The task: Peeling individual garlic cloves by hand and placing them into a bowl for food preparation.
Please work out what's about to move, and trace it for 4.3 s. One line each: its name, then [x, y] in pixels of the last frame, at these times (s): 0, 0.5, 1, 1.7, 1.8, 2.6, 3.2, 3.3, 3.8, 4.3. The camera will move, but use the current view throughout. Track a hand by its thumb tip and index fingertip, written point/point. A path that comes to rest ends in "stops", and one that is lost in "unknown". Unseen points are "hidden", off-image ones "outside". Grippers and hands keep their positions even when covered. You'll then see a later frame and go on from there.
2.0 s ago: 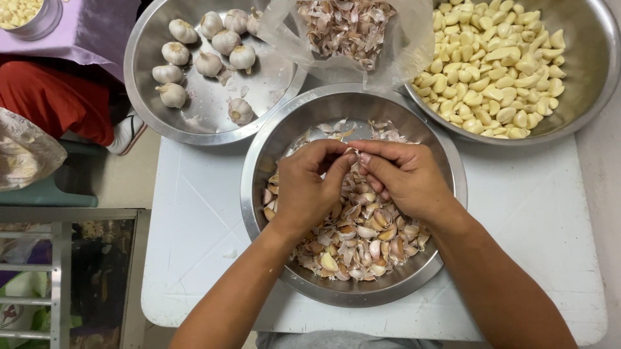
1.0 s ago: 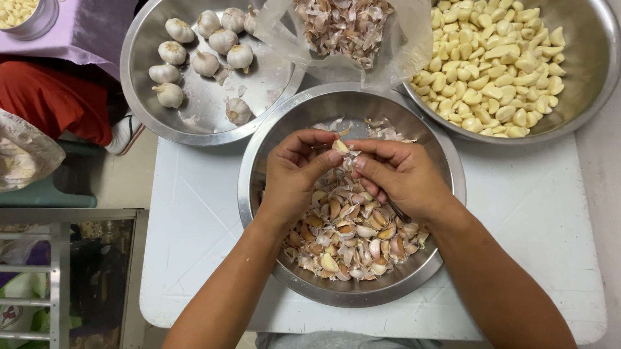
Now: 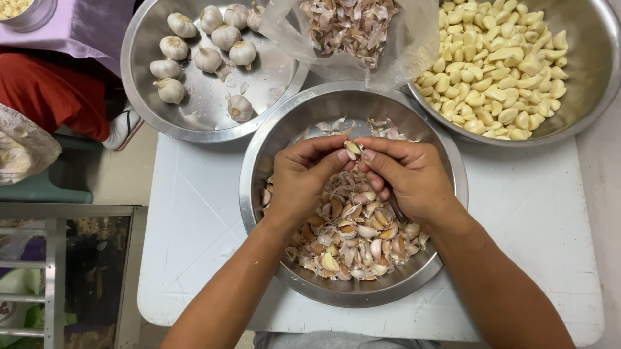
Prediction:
small garlic clove: [352, 148] [351, 154] [353, 148] [355, 155] [354, 152] [343, 145] [342, 147] [341, 147] [352, 165] [349, 156]
left hand: [349, 150]/[345, 137] [354, 160]/[348, 134] [347, 155]/[340, 131] [350, 155]/[349, 137] [348, 156]/[349, 134] [338, 149]/[334, 143] [339, 150]/[333, 150] [340, 151]/[334, 150] [348, 164]/[343, 156] [348, 157]/[345, 148]
right hand: [368, 156]/[361, 139] [376, 145]/[369, 130] [360, 162]/[354, 134] [370, 152]/[362, 137] [369, 150]/[362, 135] [361, 160]/[352, 135] [354, 163]/[346, 136] [358, 161]/[348, 138] [382, 143]/[375, 124] [367, 160]/[355, 144]

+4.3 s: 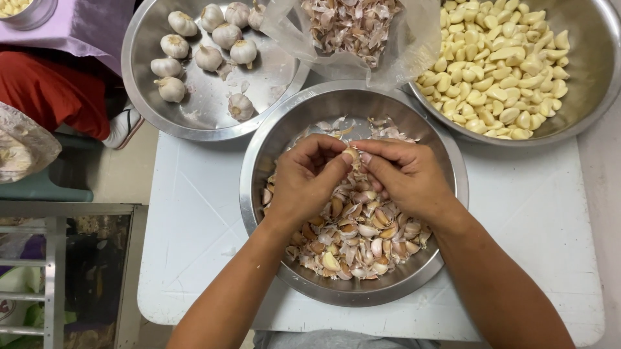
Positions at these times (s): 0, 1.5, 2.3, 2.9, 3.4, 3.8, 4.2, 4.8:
left hand: [349, 156]/[346, 146] [339, 144]/[343, 132] [348, 154]/[343, 145] [355, 163]/[349, 142] [348, 155]/[343, 137] [355, 160]/[351, 140] [353, 157]/[348, 136] [357, 161]/[347, 136]
right hand: [368, 159]/[356, 143] [373, 150]/[366, 131] [366, 156]/[357, 139] [366, 160]/[358, 148] [364, 161]/[355, 139] [378, 146]/[370, 129] [362, 161]/[352, 133] [372, 163]/[363, 137]

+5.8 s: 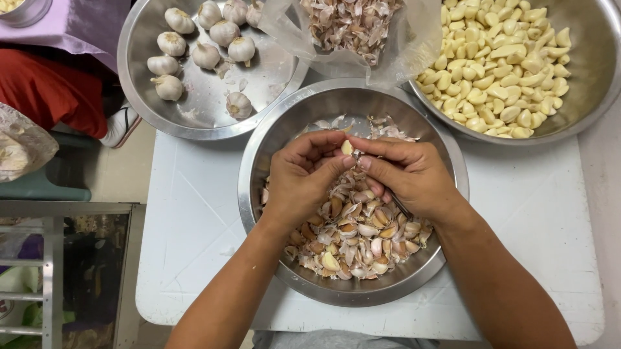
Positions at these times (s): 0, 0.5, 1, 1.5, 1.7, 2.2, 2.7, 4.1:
left hand: [355, 158]/[342, 131] [357, 160]/[347, 130] [354, 162]/[352, 132] [345, 153]/[344, 131] [347, 156]/[349, 134] [344, 156]/[346, 136] [335, 146]/[340, 130] [334, 150]/[345, 138]
right hand: [363, 163]/[354, 139] [385, 139]/[379, 122] [370, 152]/[364, 135] [361, 162]/[354, 133] [368, 152]/[360, 132] [362, 155]/[354, 134] [374, 149]/[362, 136] [371, 157]/[362, 131]

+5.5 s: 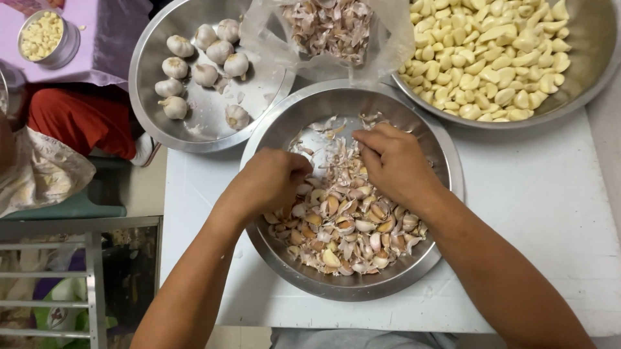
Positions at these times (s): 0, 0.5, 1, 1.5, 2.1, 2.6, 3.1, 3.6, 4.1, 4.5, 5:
garlic clove with papery skin: hidden [315, 163] [335, 139] [337, 140] [339, 140] [340, 147] [344, 153] [331, 141] [344, 146] [324, 138] [333, 140]
left hand: [299, 177]/[310, 175] [310, 167]/[317, 158] [339, 147]/[339, 129] [344, 147]/[336, 132] [344, 148]/[337, 135] [335, 144]/[336, 119] [346, 158]/[341, 139] [333, 148]/[331, 135] [341, 151]/[338, 139] [319, 138]/[320, 118] [332, 146]/[330, 133]
right hand: [363, 147]/[350, 139] [360, 143]/[347, 135] [354, 149]/[344, 129] [350, 150]/[341, 129] [367, 132]/[360, 123] [359, 143]/[352, 134] [369, 134]/[363, 122] [367, 136]/[365, 112] [362, 148]/[353, 134] [376, 133]/[368, 120] [358, 148]/[353, 121]

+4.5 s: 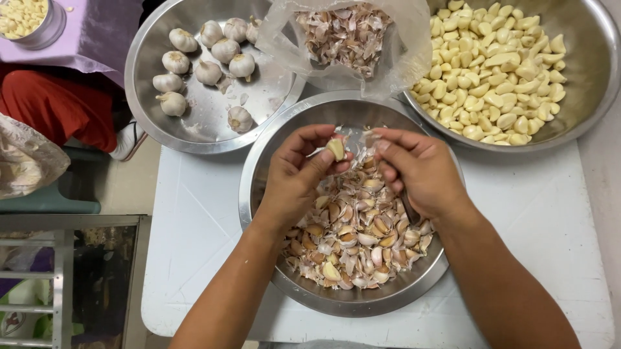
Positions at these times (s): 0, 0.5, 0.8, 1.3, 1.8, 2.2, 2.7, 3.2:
garlic clove with papery skin: [336, 149] [343, 152] [351, 158] [356, 133] [339, 151] stops
left hand: [331, 149]/[332, 128] [342, 157]/[339, 144] [351, 163]/[348, 151] [335, 149]/[348, 140] [349, 156]/[341, 133] [341, 156]/[344, 143] [342, 160]/[335, 144] [345, 164]/[339, 145]
right hand: [385, 148]/[377, 134] [368, 161]/[364, 134] [369, 162]/[361, 148] [371, 157]/[363, 145] [362, 162]/[350, 152] [379, 148]/[371, 136] [369, 163]/[367, 124] [390, 141]/[383, 124]

